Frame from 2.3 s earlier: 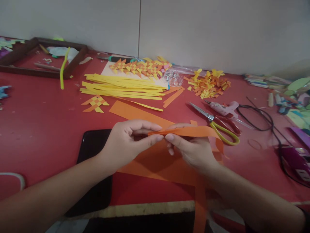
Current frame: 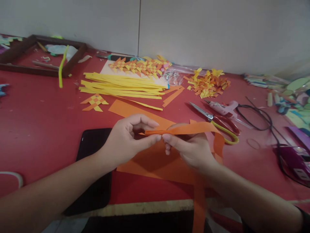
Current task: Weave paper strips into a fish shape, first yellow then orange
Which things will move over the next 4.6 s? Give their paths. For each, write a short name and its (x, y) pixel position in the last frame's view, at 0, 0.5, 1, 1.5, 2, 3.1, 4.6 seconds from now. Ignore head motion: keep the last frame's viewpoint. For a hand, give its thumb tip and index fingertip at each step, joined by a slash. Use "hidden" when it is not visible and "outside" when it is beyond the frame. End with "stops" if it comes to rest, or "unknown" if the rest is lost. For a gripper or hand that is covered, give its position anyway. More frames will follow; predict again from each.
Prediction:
long orange paper strip: (198, 128) (223, 114) (198, 125) (198, 126) (197, 125) (197, 120) (197, 113)
left hand: (162, 137)/(155, 129) (148, 119)/(137, 114) (162, 137)/(157, 126) (161, 136)/(159, 129) (160, 135)/(155, 131) (157, 131)/(154, 123) (164, 141)/(161, 136)
right hand: (162, 133)/(167, 147) (181, 117)/(183, 123) (164, 134)/(165, 140) (163, 134)/(165, 141) (164, 133)/(165, 139) (170, 128)/(174, 133) (166, 138)/(168, 138)

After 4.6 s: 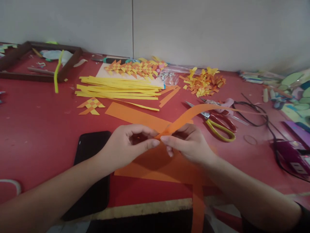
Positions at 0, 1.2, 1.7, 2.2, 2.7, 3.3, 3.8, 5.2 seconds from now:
long orange paper strip: (191, 113) (182, 113) (176, 111) (178, 111) (174, 115) (171, 122) (171, 125) (165, 127)
left hand: (159, 142)/(157, 137) (157, 148)/(163, 144) (157, 146)/(164, 138) (156, 146)/(165, 138) (157, 147)/(162, 139) (162, 145)/(157, 141) (161, 145)/(156, 142) (156, 143)/(150, 149)
right hand: (162, 138)/(164, 139) (159, 131)/(164, 139) (165, 130)/(167, 135) (164, 130)/(168, 133) (171, 121)/(175, 125) (160, 132)/(165, 140) (161, 132)/(166, 139) (160, 133)/(164, 135)

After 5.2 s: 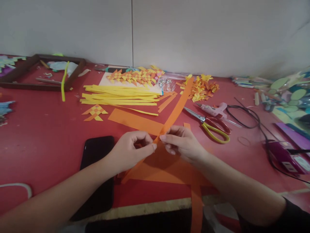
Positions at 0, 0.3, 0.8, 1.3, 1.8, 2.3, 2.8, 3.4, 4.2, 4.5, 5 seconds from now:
long orange paper strip: (164, 131) (161, 135) (161, 135) (161, 136) (161, 137) (159, 141) (158, 141) (155, 144) (152, 149) (151, 150) (151, 152)
left hand: (156, 146)/(150, 152) (158, 148)/(155, 153) (159, 149)/(154, 155) (159, 147)/(156, 156) (161, 151)/(156, 157) (162, 151)/(158, 158) (161, 146)/(156, 151) (158, 146)/(153, 152) stops

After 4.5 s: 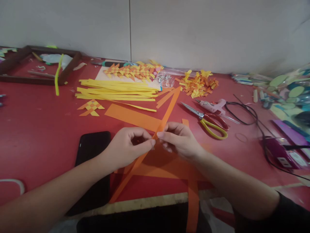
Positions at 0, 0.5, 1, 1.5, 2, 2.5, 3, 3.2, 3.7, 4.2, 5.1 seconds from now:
long orange paper strip: (149, 145) (148, 147) (144, 157) (143, 159) (138, 164) (137, 167) (138, 167) (137, 172) (133, 173) (133, 176) (133, 183)

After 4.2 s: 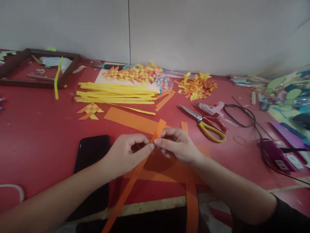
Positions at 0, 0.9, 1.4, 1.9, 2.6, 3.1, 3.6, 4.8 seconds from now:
long orange paper strip: (132, 181) (132, 188) (132, 188) (131, 188) (131, 188) (129, 189) (121, 191) (209, 188)
left hand: (153, 145)/(149, 155) (153, 149)/(150, 157) (155, 148)/(149, 157) (155, 148)/(152, 156) (153, 146)/(145, 156) (154, 147)/(150, 155) (155, 141)/(152, 148) (156, 137)/(155, 140)
right hand: (154, 142)/(159, 144) (158, 135)/(165, 138) (155, 139)/(159, 145) (155, 136)/(163, 143) (154, 146)/(162, 143) (159, 138)/(166, 137) (162, 129)/(166, 131) (160, 124)/(163, 128)

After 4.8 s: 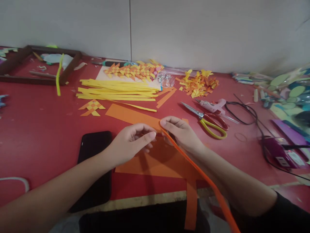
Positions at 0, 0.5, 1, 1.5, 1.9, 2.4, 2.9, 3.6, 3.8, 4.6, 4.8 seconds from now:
long orange paper strip: (209, 181) (198, 178) (189, 179) (184, 177) (183, 174) (183, 168) (182, 162) (174, 157) (170, 154) (147, 130) (137, 124)
left hand: (157, 133)/(156, 136) (155, 133)/(153, 136) (155, 142)/(153, 142) (155, 141)/(154, 144) (153, 135)/(150, 139) (147, 124)/(143, 130) (143, 122)/(140, 126) (157, 139)/(152, 141) (157, 136)/(153, 142) (155, 130)/(153, 135) (153, 128)/(150, 137)
right hand: (161, 120)/(164, 124) (161, 123)/(164, 126) (154, 136)/(156, 137) (155, 139)/(157, 140) stops

